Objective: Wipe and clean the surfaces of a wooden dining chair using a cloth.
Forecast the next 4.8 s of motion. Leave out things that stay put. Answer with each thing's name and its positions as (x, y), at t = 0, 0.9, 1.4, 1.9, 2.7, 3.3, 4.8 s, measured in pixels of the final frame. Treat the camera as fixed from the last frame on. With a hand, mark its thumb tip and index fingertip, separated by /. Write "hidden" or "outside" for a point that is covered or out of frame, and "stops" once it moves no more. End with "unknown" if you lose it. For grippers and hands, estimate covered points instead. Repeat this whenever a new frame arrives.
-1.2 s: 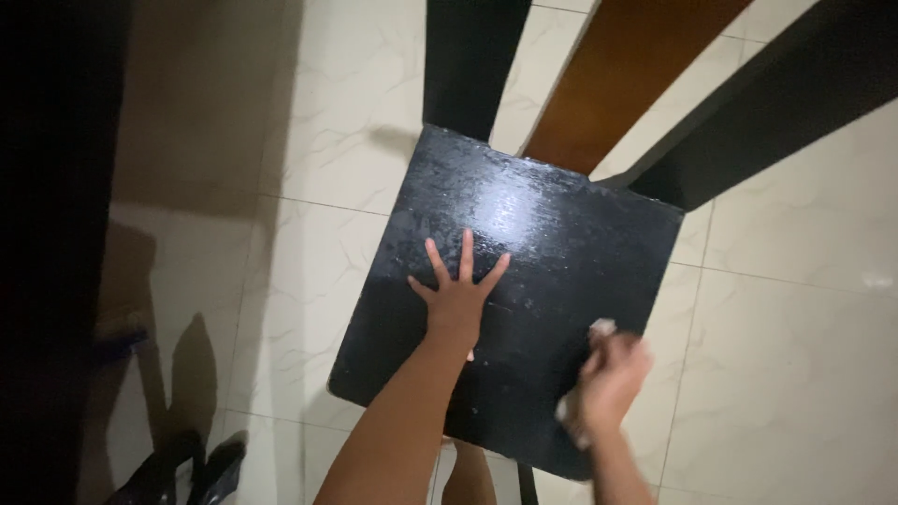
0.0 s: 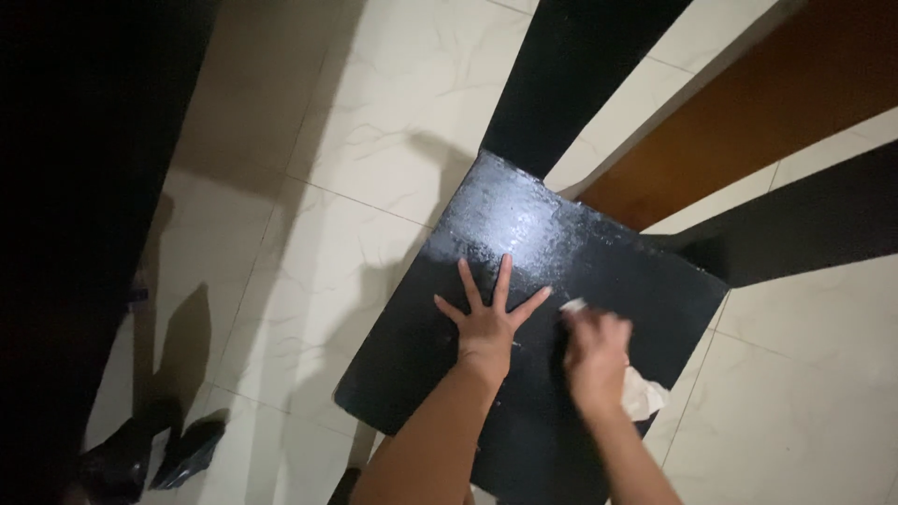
white cleaning cloth: (631, 382) (806, 82) (714, 139) (759, 130) (805, 99) (848, 90) (814, 84)
left hand: (495, 342)/(548, 288) (504, 334)/(529, 238) (515, 321)/(540, 227) outside outside outside outside
right hand: (584, 338)/(571, 311) outside (777, 95)/(797, 77) (820, 67)/(857, 34) (891, 40)/outside outside outside

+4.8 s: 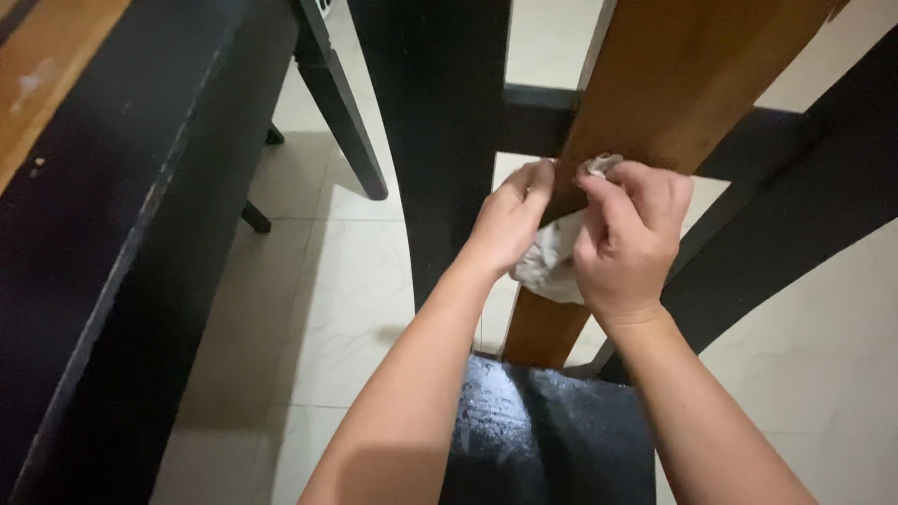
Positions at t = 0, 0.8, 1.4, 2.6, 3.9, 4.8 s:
white cleaning cloth: (558, 255) (520, 456) (510, 401) (505, 484) (497, 490) (534, 430)
left hand: (549, 165)/(549, 165) (478, 432)/(460, 370) (468, 474)/(452, 377) (464, 473)/(453, 388) (420, 459)/(399, 414) (463, 452)/(498, 414)
right hand: (600, 208)/(588, 180) (536, 400)/(532, 375) (516, 383)/(524, 354) (494, 479)/(484, 441) (431, 482)/(424, 447) (537, 441)/(536, 397)

